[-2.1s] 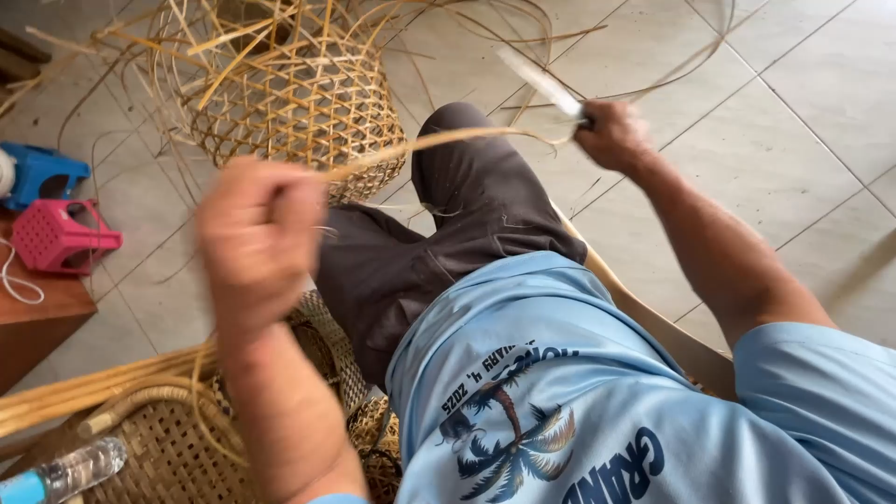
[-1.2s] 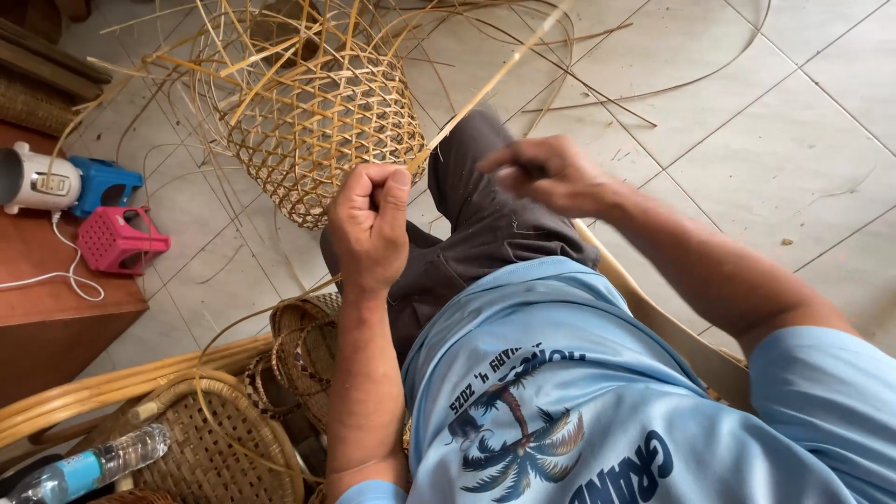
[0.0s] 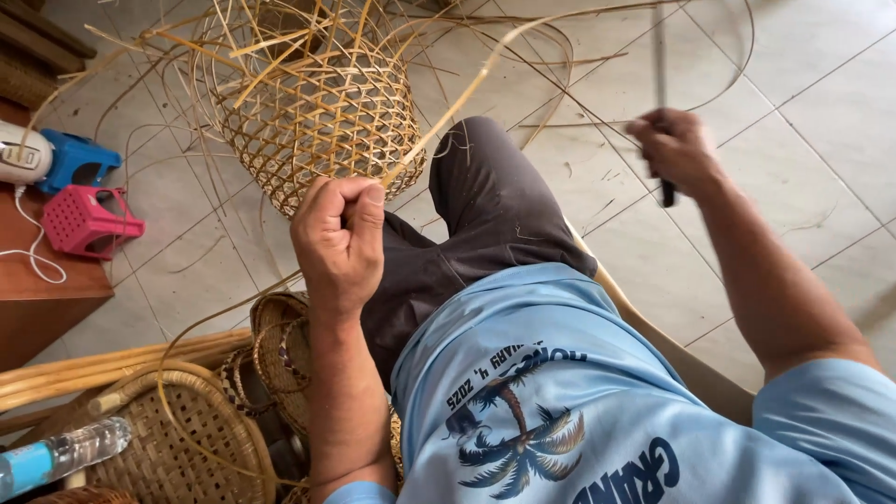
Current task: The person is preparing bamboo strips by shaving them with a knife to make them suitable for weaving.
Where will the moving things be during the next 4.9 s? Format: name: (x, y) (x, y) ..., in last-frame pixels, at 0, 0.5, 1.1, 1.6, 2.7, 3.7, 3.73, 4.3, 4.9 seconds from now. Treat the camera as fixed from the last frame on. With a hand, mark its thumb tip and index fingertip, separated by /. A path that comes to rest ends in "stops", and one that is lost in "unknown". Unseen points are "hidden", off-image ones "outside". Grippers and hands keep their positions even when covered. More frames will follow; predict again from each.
black-handled knife: (661, 101) (514, 119) (686, 90) (486, 140) (528, 134) (561, 111) (560, 112) (546, 153) (538, 190)
long bamboo strip: (388, 179) (420, 211) (385, 222) (423, 204) (471, 179) (423, 213) (419, 218) (432, 216) (440, 222)
left hand: (372, 184)/(378, 186) (406, 218)/(411, 216) (372, 230)/(378, 234) (412, 210)/(416, 209) (464, 183)/(466, 185) (416, 221)/(412, 215) (415, 225)/(410, 220) (429, 224)/(417, 235) (439, 228)/(427, 240)
right hand: (631, 121)/(632, 125) (483, 138)/(485, 147) (655, 95)/(663, 107) (464, 182)/(464, 186) (510, 150)/(506, 159) (531, 128)/(538, 132) (529, 132)/(536, 136) (555, 173)/(550, 170) (558, 207)/(541, 181)

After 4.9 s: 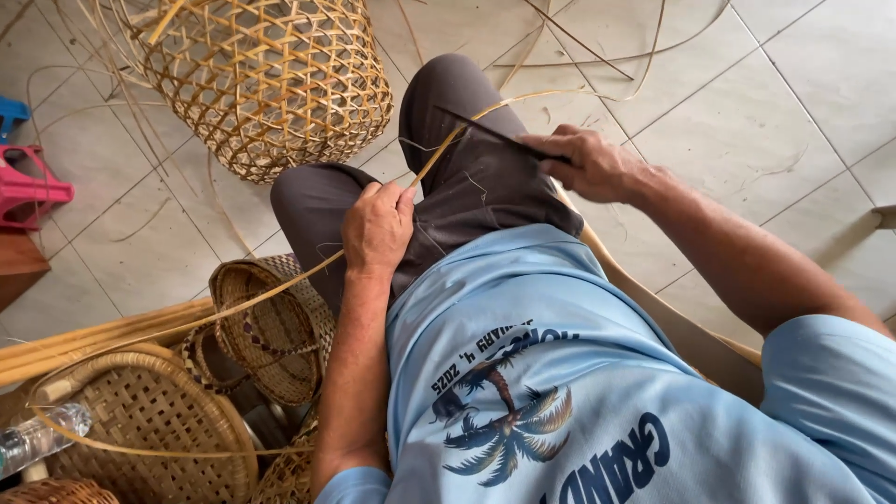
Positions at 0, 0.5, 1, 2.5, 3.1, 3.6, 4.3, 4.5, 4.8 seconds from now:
black-handled knife: (521, 146) (520, 133) (515, 133) (616, 105) (494, 144) (585, 68) (627, 42) (746, 39) (879, 78)
long bamboo strip: (414, 183) (422, 204) (427, 238) (426, 238) (438, 146) (436, 145) (437, 158) (414, 159) (379, 165)
left hand: (413, 191)/(400, 204) (419, 212)/(408, 221) (426, 245)/(417, 251) (423, 246)/(413, 257) (437, 149)/(426, 161) (434, 151)/(420, 168) (435, 163)/(421, 181) (412, 163)/(401, 183) (376, 169)/(366, 192)
right hand: (543, 165)/(524, 135) (550, 159)/(531, 127) (544, 151)/(526, 134) (622, 108)/(609, 94) (519, 161)/(492, 141) (569, 95)/(582, 110) (594, 80)/(597, 83) (713, 55)/(711, 52) (847, 67)/(871, 61)

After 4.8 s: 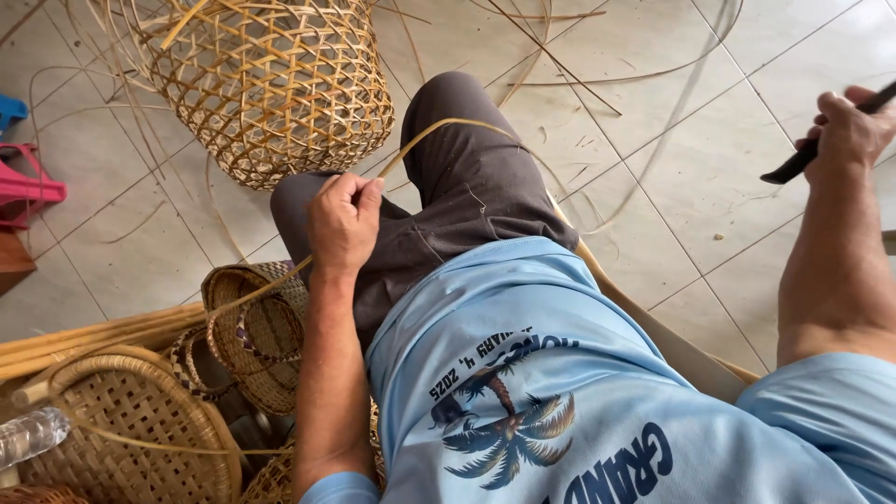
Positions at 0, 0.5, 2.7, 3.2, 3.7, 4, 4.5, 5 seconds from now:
black-handled knife: (857, 112) (520, 81) (670, 178) (501, 90) (478, 127) (517, 86) (579, 143) (540, 152)
long bamboo strip: (382, 175) (439, 138) hidden hidden (505, 94) (439, 141) (431, 206) (438, 189)
left hand: (379, 179)/(367, 201) (439, 139)/(426, 152) unknown
right hand: (827, 100)/(849, 96) (500, 136)/(491, 118) (646, 179)/(652, 200) (477, 113)/(486, 97) (466, 126)/(454, 143) (498, 76)/(491, 97) (605, 114)/(542, 138) (561, 179)/(542, 147)

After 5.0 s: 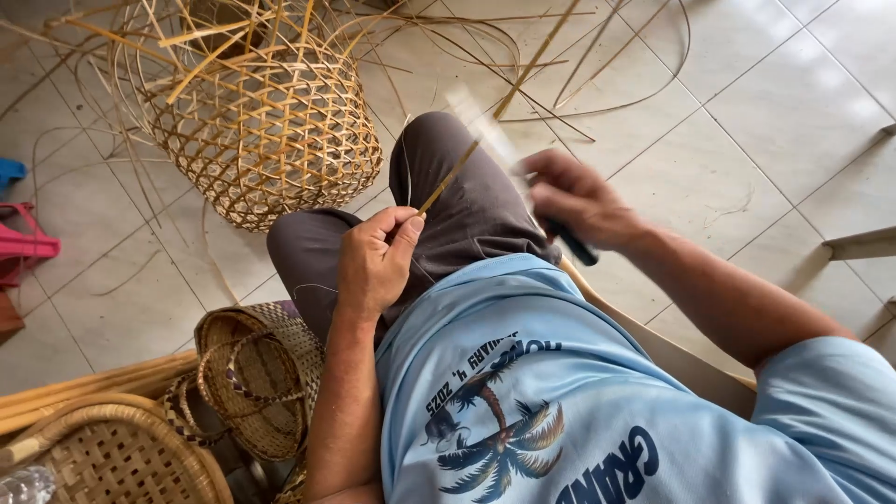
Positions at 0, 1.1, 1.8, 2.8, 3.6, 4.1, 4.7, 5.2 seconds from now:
black-handled knife: (515, 171) (503, 139) (621, 100) (524, 97) (506, 119) (481, 140) (468, 148) (449, 229)
long bamboo strip: (424, 209) (430, 247) (430, 202) (411, 237) (434, 204) (394, 146) (450, 171) (432, 212)
left hand: (415, 218)/(422, 218) (422, 263)/(437, 254) (232, 256)/(226, 238) (387, 283)/(390, 266) (435, 200)/(432, 214) (379, 113)/(388, 127) (448, 169)/(447, 153) (339, 34)/(344, 48)
right hand: (536, 193)/(517, 167) (475, 160)/(457, 144) (601, 80)/(599, 86) (479, 118)/(481, 122) (470, 134)/(460, 134) (446, 178)/(439, 159) (439, 179)/(437, 190) (420, 247)/(427, 255)

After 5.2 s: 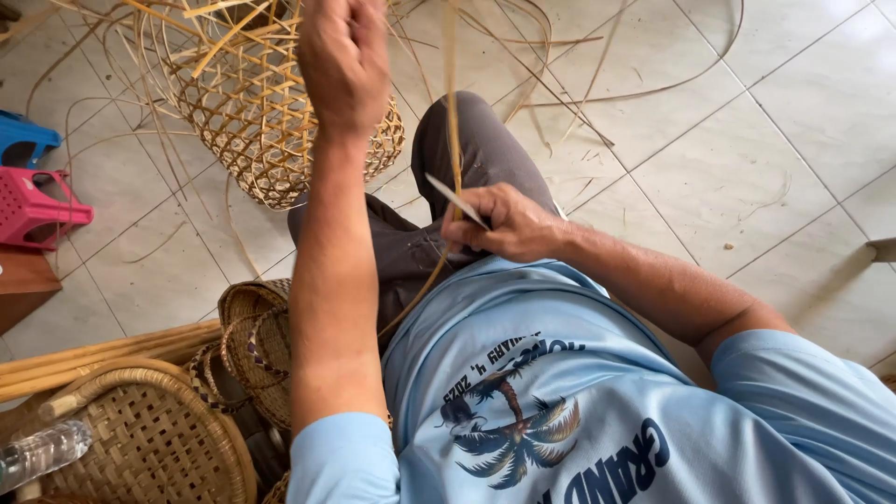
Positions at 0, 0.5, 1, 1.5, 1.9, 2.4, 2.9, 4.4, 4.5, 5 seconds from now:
black-handled knife: (473, 214) (563, 148) (507, 140) (495, 173) (482, 195) (485, 187) (490, 196) (571, 49) (575, 44) (529, 165)
long bamboo strip: (456, 196) (505, 196) (468, 173) (474, 193) (492, 176) (489, 169) (497, 177) (433, 243) (434, 254) (451, 243)
left hand: (368, 3)/(372, 19) outside/(285, 19) (462, 195)/(473, 181) (471, 228)/(474, 200) (490, 193)/(480, 233) (477, 195)/(471, 210) (487, 197)/(494, 210) (427, 265)/(433, 263) (428, 267)/(435, 270) (448, 260)/(452, 262)
right hand: (443, 232)/(449, 240) (506, 195)/(499, 205) (494, 162)/(475, 167) (500, 189)/(477, 152) (504, 214)/(480, 167) (487, 210)/(477, 178) (500, 216)/(478, 179) (541, 15)/(547, 7) (551, 1)/(546, 5) (519, 153)/(487, 132)

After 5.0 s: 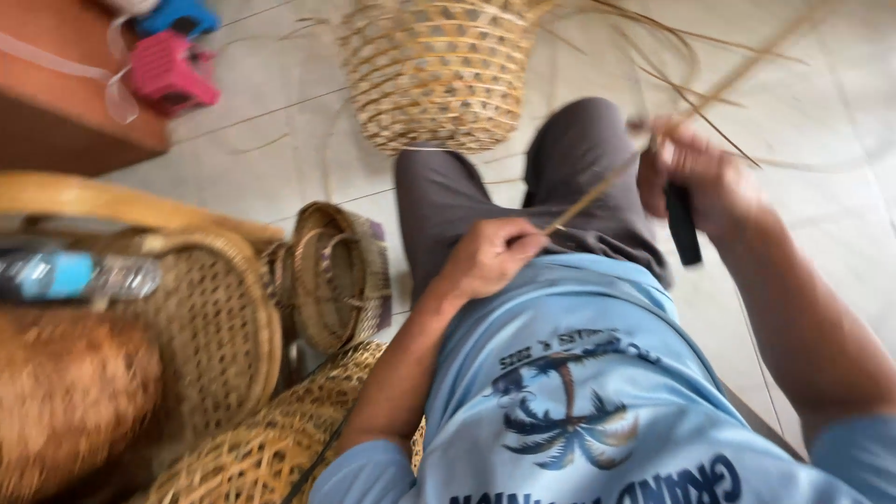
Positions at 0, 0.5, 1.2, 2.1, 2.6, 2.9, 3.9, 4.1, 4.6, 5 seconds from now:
black-handled knife: (669, 175) (745, 133) (770, 120) (835, 87) outside (721, 179) (731, 139) (614, 208) (761, 128) (726, 147)
long bamboo strip: (554, 225) (551, 231) (551, 229) (530, 248) (450, 219) (507, 175) (555, 212) (562, 205) (546, 218) (543, 200)
left hand: (546, 239)/(546, 244) (540, 245)/(544, 250) (541, 245)/(534, 256) (518, 261)/(519, 267) (442, 233)/(448, 241) (498, 190)/(503, 195) (544, 225)/(544, 226) (549, 221)/(552, 220) (533, 232)/(535, 233) (531, 210)/(540, 212)
right hand: (667, 159)/(637, 132) (721, 111)/(696, 83) (730, 112)/(722, 91) (835, 48)/(829, 61) outside (714, 160)/(692, 140) (718, 111)/(698, 77) (621, 198)/(593, 166) (751, 93)/(734, 64) (718, 108)/(710, 79)

